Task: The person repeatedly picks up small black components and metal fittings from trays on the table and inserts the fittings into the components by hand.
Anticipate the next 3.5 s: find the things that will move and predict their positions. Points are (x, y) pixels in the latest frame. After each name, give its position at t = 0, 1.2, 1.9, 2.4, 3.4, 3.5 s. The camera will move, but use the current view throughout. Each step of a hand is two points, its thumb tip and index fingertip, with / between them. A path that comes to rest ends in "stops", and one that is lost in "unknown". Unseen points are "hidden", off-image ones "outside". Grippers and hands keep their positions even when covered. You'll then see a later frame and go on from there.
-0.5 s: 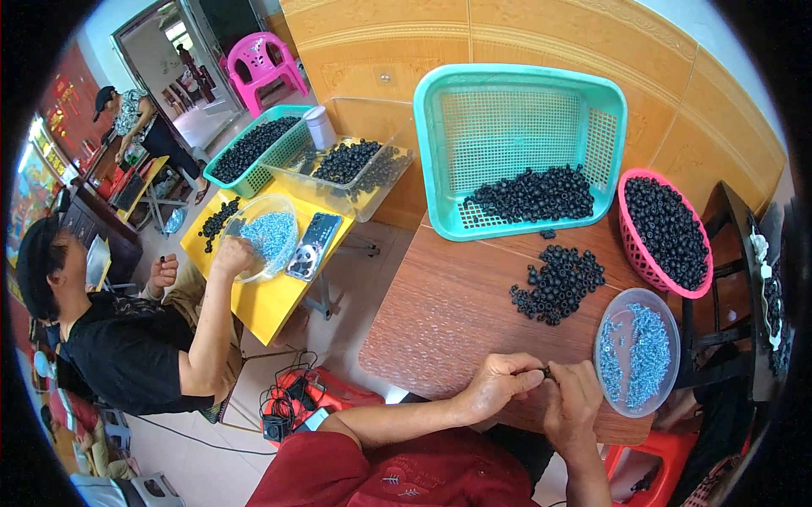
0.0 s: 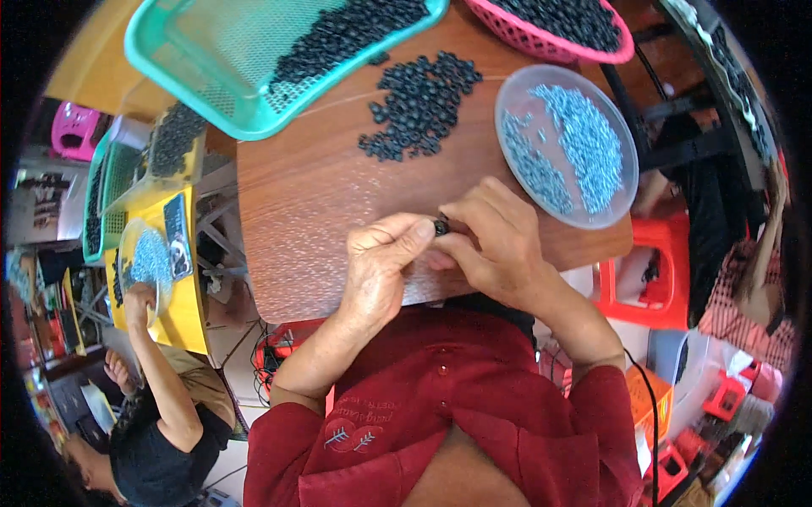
small black ring component: hidden hidden (374, 113) (375, 110) (442, 202) (444, 204)
small bluish metal fitting: hidden hidden (549, 100) (510, 133) hidden hidden
left hand: (423, 223)/(439, 227) (342, 125)/(344, 111) (372, 129)/(385, 109) (376, 116)/(377, 108) (435, 203)/(435, 189) (438, 206)/(439, 191)
right hand: (445, 241)/(454, 219) (584, 36)/(589, 22) (560, 109)/(559, 98) (520, 144)/(519, 131) (449, 212)/(451, 207) (452, 214)/(454, 209)

